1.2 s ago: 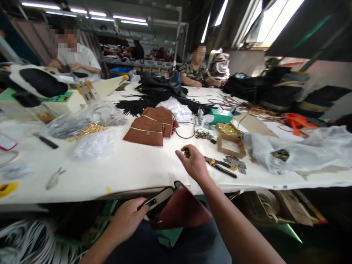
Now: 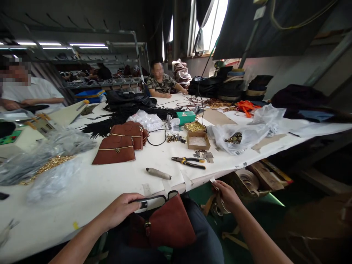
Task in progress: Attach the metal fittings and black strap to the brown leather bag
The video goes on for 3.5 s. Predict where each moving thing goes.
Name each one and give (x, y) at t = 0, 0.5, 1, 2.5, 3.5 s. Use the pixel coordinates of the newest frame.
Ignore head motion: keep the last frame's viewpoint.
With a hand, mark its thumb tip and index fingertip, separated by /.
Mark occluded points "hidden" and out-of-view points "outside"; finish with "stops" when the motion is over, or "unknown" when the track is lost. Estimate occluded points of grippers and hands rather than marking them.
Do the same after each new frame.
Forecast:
brown leather bag: (164, 222) (153, 238) (136, 244) (130, 251) (157, 227)
curled strip of tape: (217, 201) (212, 216) (182, 217) (184, 229) (203, 227)
left hand: (144, 203)/(147, 203) (138, 214)/(145, 206) (133, 210)/(140, 208) (135, 226)/(133, 229) (132, 223)/(133, 227)
right hand: (214, 181)/(213, 182) (210, 183)/(214, 185) (142, 215)/(144, 216) (141, 226)/(146, 230) (197, 184)/(201, 193)

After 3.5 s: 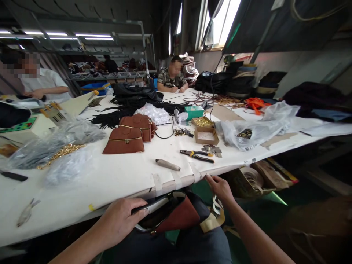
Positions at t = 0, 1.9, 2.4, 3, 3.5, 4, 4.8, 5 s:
brown leather bag: (173, 213) hidden (164, 114) stops
brown leather bag: (124, 141) (124, 141) (129, 141) (120, 162) (146, 174) stops
grey wrapped hand tool: (168, 164) (168, 164) (168, 164) (163, 161) (180, 156) stops
gold metal clasp: hidden hidden hidden hidden hidden (183, 133) (124, 188) (126, 192)
curled strip of tape: (213, 216) hidden hidden hidden hidden hidden (209, 188) (209, 188)
left hand: (148, 208)/(148, 212) (114, 158)/(119, 159) (116, 141)/(106, 140) (100, 166)/(103, 161) (124, 179)/(122, 173) (126, 177)/(123, 173) (120, 193)/(125, 181) (121, 197)/(127, 184)

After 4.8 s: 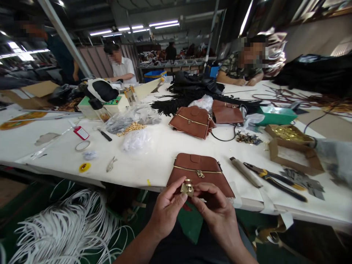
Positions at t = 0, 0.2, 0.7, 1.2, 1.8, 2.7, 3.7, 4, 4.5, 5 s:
brown leather bag: (199, 175) (199, 175) (199, 175) (199, 175) (199, 175) (199, 175) (196, 177) (196, 176) (195, 184) (198, 196)
gold metal clasp: (188, 188) (190, 194) (190, 200) (192, 204) (194, 204) (198, 212) (201, 168) (202, 167) (205, 174) (211, 186)
left hand: (188, 194)/(184, 178) (188, 199)/(186, 182) (191, 205)/(185, 189) (192, 211)/(187, 191) (192, 211)/(189, 192) (201, 226)/(195, 198) (196, 161)/(188, 156) (194, 162)/(192, 155) (195, 170)/(196, 171) (204, 187)/(204, 186)
right hand: (196, 200)/(198, 188) (199, 199)/(197, 184) (201, 211)/(199, 205) (205, 221)/(205, 219) (204, 215)/(204, 210) (201, 220)/(202, 218) (201, 165)/(202, 169) (201, 165)/(203, 169) (204, 175)/(205, 179) (212, 189)/(213, 195)

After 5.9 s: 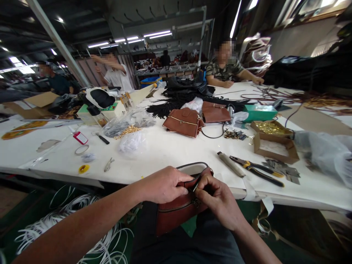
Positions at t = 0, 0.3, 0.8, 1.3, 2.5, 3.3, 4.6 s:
brown leather bag: (181, 202) (182, 204) (179, 206) (180, 208) (175, 220) (165, 214) (182, 184)
gold metal clasp: (196, 188) (198, 187) (196, 191) (197, 191) (182, 198) (176, 186) hidden
left hand: (187, 192)/(185, 192) (188, 190)/(185, 191) (185, 193)/(180, 194) (184, 194)/(184, 199) (179, 196)/(179, 195) (171, 192)/(175, 192) (189, 229)/(183, 204)
right hand: (196, 190)/(201, 195) (196, 190)/(200, 191) (193, 192)/(198, 195) (196, 192)/(199, 190) (186, 195)/(185, 194) (178, 188)/(181, 197) (199, 196)/(197, 195)

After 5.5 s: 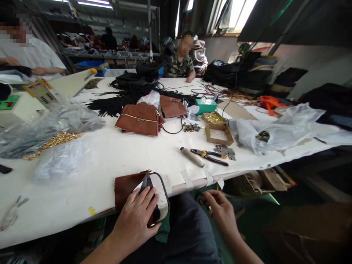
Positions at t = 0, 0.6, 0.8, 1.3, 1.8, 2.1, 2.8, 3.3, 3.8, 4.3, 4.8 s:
small metal backing plate: hidden (233, 154) (231, 153) (174, 188) (161, 195) stops
right hand: (204, 193)/(205, 196) (232, 155)/(233, 152) (231, 154)/(233, 153) (182, 187)/(184, 179) (160, 198)/(163, 193) (159, 198)/(163, 195) (161, 200)/(163, 194) stops

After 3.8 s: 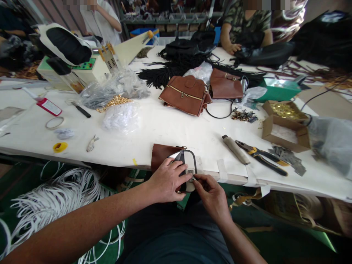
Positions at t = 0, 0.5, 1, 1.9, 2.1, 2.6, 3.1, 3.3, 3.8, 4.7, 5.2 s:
grey wrapped hand tool: (235, 150) (235, 150) (235, 150) (235, 150) (235, 150) (233, 144) (212, 164) (206, 168) (205, 166) (198, 172) (219, 178)
right hand: (195, 181)/(195, 177) (194, 180)/(195, 176) (194, 181)/(194, 177) (194, 181)/(194, 176) (195, 180)/(197, 175) (226, 145)/(232, 137) (210, 152)/(212, 155) (207, 154)/(207, 163) (206, 152)/(205, 161) (194, 161)/(197, 170) (220, 168)/(218, 176)

